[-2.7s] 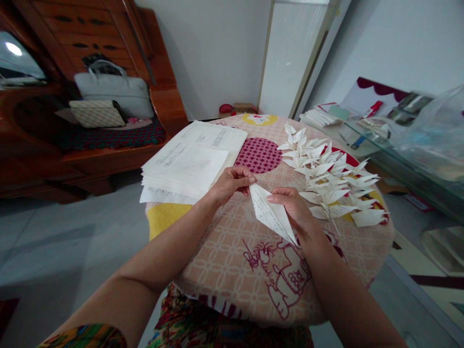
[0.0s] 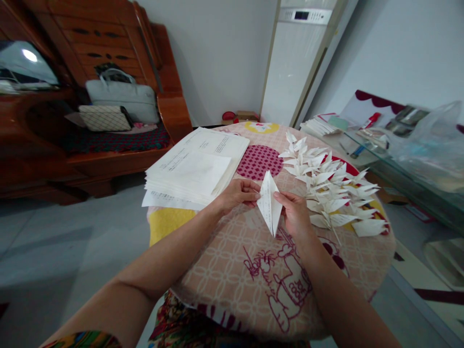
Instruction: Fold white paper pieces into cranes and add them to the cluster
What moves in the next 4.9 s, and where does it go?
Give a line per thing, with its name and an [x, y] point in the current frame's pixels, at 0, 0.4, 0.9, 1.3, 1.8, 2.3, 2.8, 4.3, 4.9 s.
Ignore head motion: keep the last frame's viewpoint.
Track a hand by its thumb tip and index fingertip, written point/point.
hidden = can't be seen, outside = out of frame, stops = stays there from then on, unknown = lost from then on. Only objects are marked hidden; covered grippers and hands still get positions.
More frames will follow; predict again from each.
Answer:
diamond-shaped folded white paper: [270, 202] [261, 209] [258, 212] stops
left hand: [265, 199]/[262, 193] [259, 204]/[259, 195] [252, 206]/[256, 200] [248, 212]/[257, 206] [254, 224]/[259, 206] [254, 225]/[258, 206] [252, 228]/[260, 205] [253, 218]/[258, 207] [253, 219]/[256, 212]
right hand: [272, 194]/[272, 195] [266, 202]/[268, 207] [265, 211]/[263, 207] [264, 211]/[262, 206] [263, 207]/[261, 205] [263, 205]/[261, 200] [262, 222]/[258, 207] [263, 205]/[263, 214] [261, 200]/[262, 206]

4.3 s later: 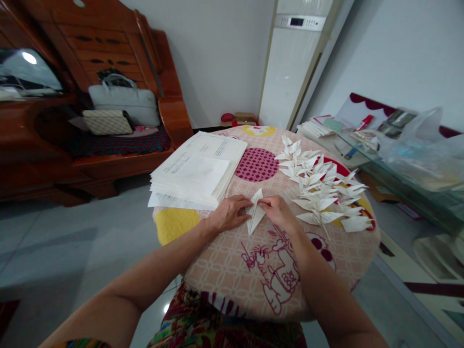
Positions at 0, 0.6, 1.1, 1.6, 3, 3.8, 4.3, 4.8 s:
diamond-shaped folded white paper: [255, 213] [255, 214] [255, 215] [256, 214] [257, 212] [255, 211] [255, 203] [258, 206]
left hand: [250, 216]/[254, 207] [250, 217]/[253, 211] [249, 217]/[259, 208] [248, 217]/[257, 209] [247, 217]/[257, 209] [250, 207]/[254, 192] [255, 195]/[261, 191] [259, 195]/[266, 192]
right hand: [259, 205]/[259, 213] [257, 200]/[258, 206] [257, 200]/[255, 203] [256, 196]/[259, 199] [263, 187]/[265, 189] [262, 202]/[264, 205] [263, 200]/[266, 205] [268, 201]/[272, 201]

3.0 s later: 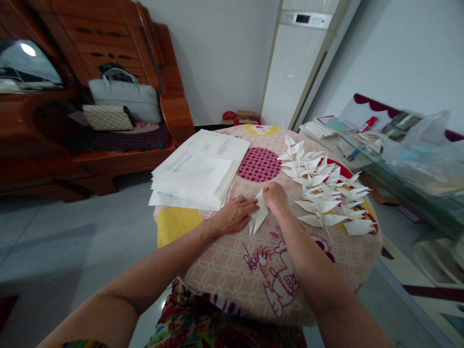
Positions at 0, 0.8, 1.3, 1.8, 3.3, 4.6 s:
diamond-shaped folded white paper: [259, 213] [257, 212] [257, 204] [261, 207] [270, 205] [260, 206]
left hand: [249, 218]/[259, 210] [252, 207]/[256, 192] [258, 196]/[263, 192] [261, 196]/[269, 193] [262, 211]/[270, 210] [249, 208]/[258, 210]
right hand: [265, 188]/[267, 190] [264, 203]/[267, 206] [266, 201]/[268, 206] [270, 202]/[275, 202] [278, 204]/[277, 202] [271, 211]/[269, 218]

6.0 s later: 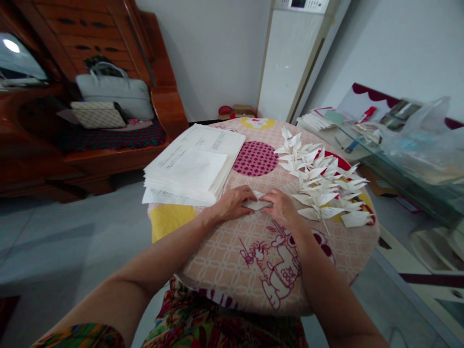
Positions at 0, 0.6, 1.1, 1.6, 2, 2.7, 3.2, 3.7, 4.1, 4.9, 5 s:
left hand: [253, 210]/[257, 203] [255, 209]/[254, 208] [251, 208]/[246, 211] [249, 205]/[250, 207] [248, 204]/[250, 206] [249, 206]/[251, 208] [249, 207]/[251, 202] [247, 208]/[249, 204] [247, 207]/[250, 203] [248, 202]/[250, 205] [248, 202]/[249, 205]

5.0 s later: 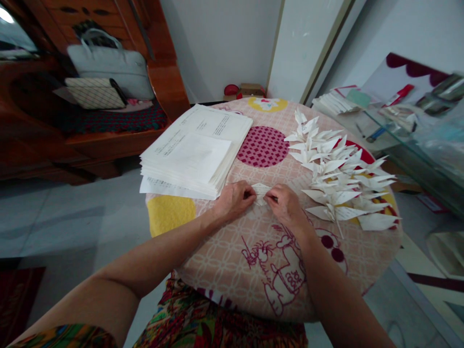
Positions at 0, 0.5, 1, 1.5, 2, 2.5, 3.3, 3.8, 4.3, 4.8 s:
diamond-shaped folded white paper: [260, 192] [262, 192] [261, 192] [261, 193] [261, 192] [261, 192] [260, 192] [256, 194] [264, 194] [264, 178]
left hand: [253, 196]/[254, 199] [258, 196]/[256, 197] [255, 195]/[252, 198] [256, 195]/[251, 198] [255, 195]/[251, 196] [254, 195]/[251, 195] [250, 197]/[250, 196] [252, 182]/[255, 178] [260, 196]/[255, 193] [266, 186]/[264, 181]
right hand: [266, 197]/[265, 202] [265, 197]/[266, 202] [266, 197]/[265, 201] [265, 196]/[265, 200] [264, 196]/[264, 199] [267, 197]/[264, 198] [268, 199]/[265, 199] [270, 198]/[265, 198] [273, 191]/[272, 190] [267, 186]/[268, 191]

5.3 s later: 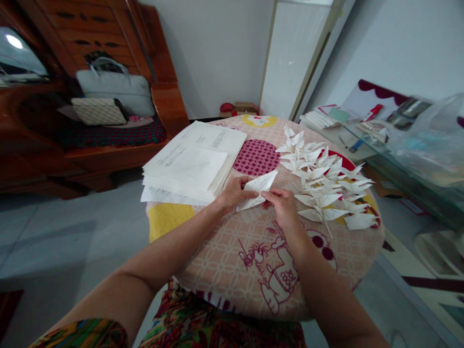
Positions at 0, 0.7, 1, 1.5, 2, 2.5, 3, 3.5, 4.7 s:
diamond-shaped folded white paper: [257, 189] [258, 191] [257, 193] [255, 190] [259, 196] [255, 194] [258, 201] [257, 198] [257, 196]
left hand: [260, 196]/[260, 186] [262, 196]/[260, 184] [263, 197]/[260, 184] [262, 194]/[260, 187] [253, 192]/[244, 173] [245, 196]/[241, 176] [244, 200]/[257, 195] [249, 204]/[257, 203] [254, 204]/[257, 204]
right hand: [262, 192]/[265, 199] [268, 186]/[272, 200] [264, 189]/[266, 198] [260, 193]/[261, 196] [264, 196]/[263, 190] [262, 192]/[258, 182] [260, 193]/[255, 185] [266, 203]/[255, 205] [263, 203]/[258, 209]

